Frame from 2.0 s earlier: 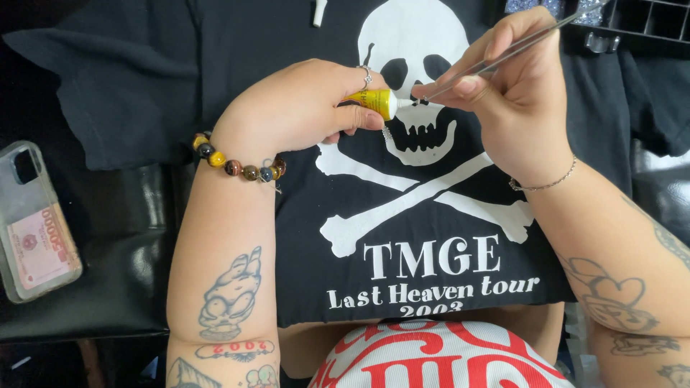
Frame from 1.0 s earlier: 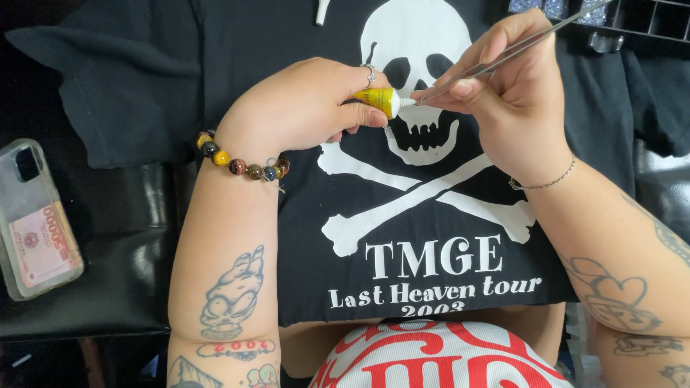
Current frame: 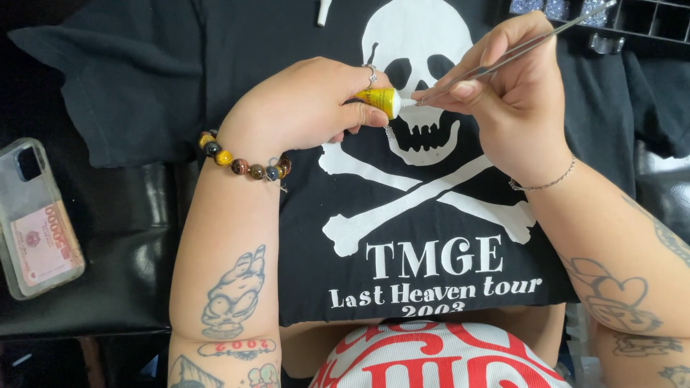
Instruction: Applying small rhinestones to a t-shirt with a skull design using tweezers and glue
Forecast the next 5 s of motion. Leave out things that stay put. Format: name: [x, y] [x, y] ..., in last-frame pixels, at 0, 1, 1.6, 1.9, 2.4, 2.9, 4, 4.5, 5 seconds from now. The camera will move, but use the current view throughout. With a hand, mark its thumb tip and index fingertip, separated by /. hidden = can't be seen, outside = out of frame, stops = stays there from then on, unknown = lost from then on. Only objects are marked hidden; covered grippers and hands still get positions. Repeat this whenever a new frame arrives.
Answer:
yellow glue tube: [378, 101] [374, 77] stops
metal tweezers: [503, 59] [446, 112] [444, 112] [437, 118] [440, 114] [440, 112] [503, 80] [487, 105] [484, 107]
left hand: [382, 116]/[387, 110] [373, 93]/[375, 72] [372, 92]/[375, 71] [372, 92]/[375, 68] [372, 93]/[375, 71] [374, 93]/[375, 70] [371, 93]/[375, 77] [371, 94]/[374, 74] [373, 95]/[376, 79]
right hand: [450, 78]/[492, 58] [435, 125]/[419, 124] [446, 127]/[418, 125] [426, 131]/[413, 128] [424, 127]/[412, 136] [426, 125]/[409, 133] [466, 110]/[481, 99] [467, 132]/[460, 142] [461, 135]/[452, 146]

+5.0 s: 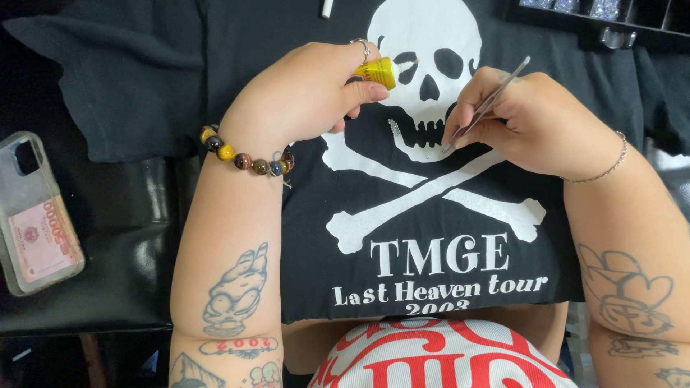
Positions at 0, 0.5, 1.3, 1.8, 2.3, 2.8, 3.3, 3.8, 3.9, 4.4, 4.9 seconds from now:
yellow glue tube: [378, 72] [381, 82] [386, 97] [386, 98] [385, 97] [385, 98] [378, 83] stops
metal tweezers: [491, 101] [526, 56] [510, 48] [509, 49] [509, 50] [508, 51] [490, 63] [452, 108] [451, 110] [457, 106] [452, 107]
left hand: [378, 88]/[381, 72] [383, 97]/[384, 88] [384, 111]/[391, 100] [384, 110]/[393, 97] [384, 108]/[390, 100] [384, 111]/[390, 98] [377, 98]/[379, 94] [378, 96]/[378, 93] [378, 98]/[378, 95] stops
right hand: [466, 130]/[457, 141] [475, 84]/[510, 66] [459, 72]/[491, 52] [457, 72]/[488, 55] [454, 73]/[489, 53] [459, 75]/[488, 57] [445, 93]/[457, 85] [444, 122]/[425, 121] [442, 122]/[423, 127] [434, 122]/[432, 116] [435, 122]/[429, 117]

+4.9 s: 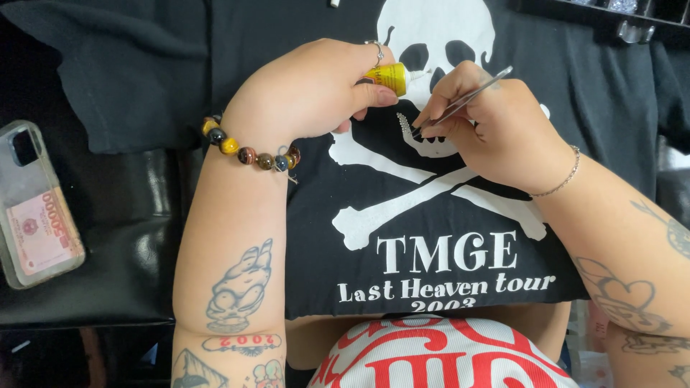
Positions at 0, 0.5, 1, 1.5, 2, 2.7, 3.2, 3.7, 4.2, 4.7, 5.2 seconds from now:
yellow glue tube: [389, 79] [390, 79] [389, 78] [390, 79] [389, 79] [388, 79] [388, 80] [388, 80] [390, 87] [392, 93] [392, 92]
metal tweezers: [463, 101] [461, 100] [459, 99] [458, 101] [474, 91] [500, 87] [495, 99] [487, 103] [539, 49] [525, 45] [526, 46]
left hand: [389, 93]/[384, 92] [389, 93]/[384, 90] [388, 94]/[385, 92] [389, 94]/[384, 93] [390, 95]/[385, 90] [389, 95]/[388, 87] [388, 95]/[381, 96] [389, 95]/[388, 91] [388, 98]/[398, 90] stops
right hand: [445, 117]/[439, 112] [450, 113]/[437, 111] [447, 114]/[436, 110] [450, 117]/[432, 116] [449, 110]/[451, 108] [461, 128]/[479, 99] [459, 136]/[462, 144] [456, 136]/[456, 147] [492, 66]/[538, 43] [467, 67]/[510, 45] [465, 66]/[510, 46]

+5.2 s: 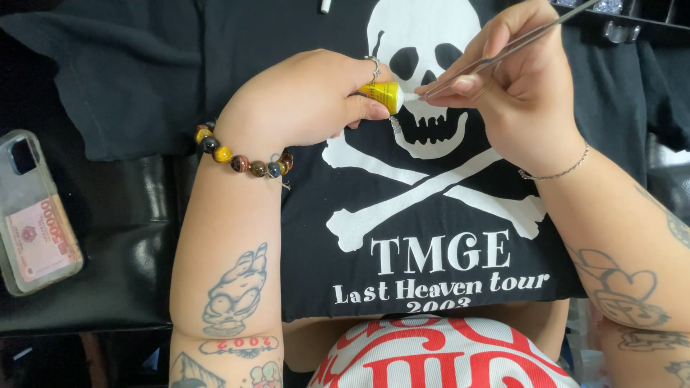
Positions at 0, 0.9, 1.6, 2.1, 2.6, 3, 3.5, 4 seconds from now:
metal tweezers: [509, 48] [507, 50] [505, 54] [459, 106] [451, 112] stops
left hand: [381, 107]/[391, 94] [378, 105]/[391, 95] [377, 105]/[390, 90] [379, 94]/[373, 99] stops
right hand: [451, 69]/[494, 49] [451, 70]/[492, 50] [445, 79]/[480, 68] [453, 117]/[437, 114] [437, 117]/[424, 119] [433, 119]/[424, 119] [439, 122]/[426, 122] [440, 119]/[428, 119]

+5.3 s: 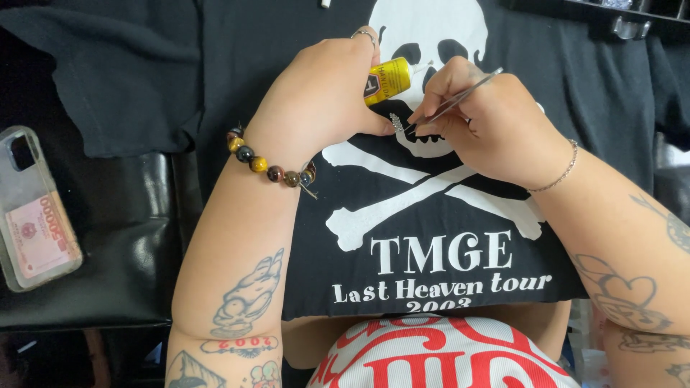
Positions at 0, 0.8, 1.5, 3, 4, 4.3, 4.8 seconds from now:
yellow glue tube: [387, 81] [373, 69] [379, 70] [368, 52] [367, 53] stops
metal tweezers: [454, 100] [575, 23] hidden [485, 79] [561, 25] [560, 40] [555, 45]
left hand: [387, 132]/[370, 71] [375, 121]/[363, 57] [389, 119]/[369, 58] [378, 77]/[359, 42] [377, 80]/[359, 49] stops
right hand: [440, 114]/[431, 110] [520, 42]/[578, 17] outside [437, 113]/[457, 98] [533, 44]/[556, 17] [537, 60]/[557, 39] [527, 74]/[546, 52]

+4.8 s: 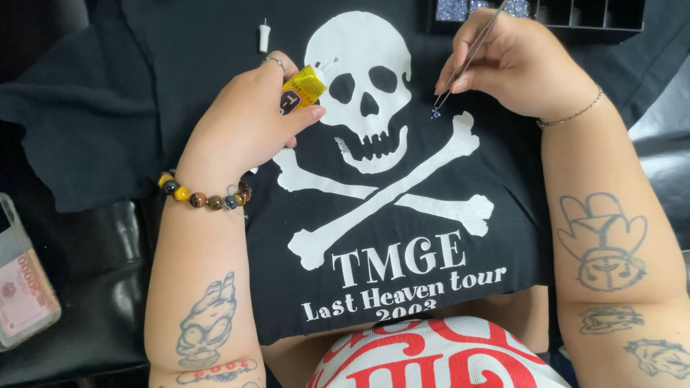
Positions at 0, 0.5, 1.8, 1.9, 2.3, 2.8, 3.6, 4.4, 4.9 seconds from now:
metal tweezers: [470, 56] [463, 53] [414, 94] [404, 100] [402, 104] [405, 101] [458, 60] [463, 56] [397, 103]
right hand: [454, 83]/[462, 63] [443, 82]/[461, 56] [403, 128]/[403, 126] [393, 131]/[396, 126] [393, 135]/[394, 131] [395, 133]/[395, 134] [445, 86]/[455, 65] [453, 84]/[457, 64] [391, 140]/[387, 129]

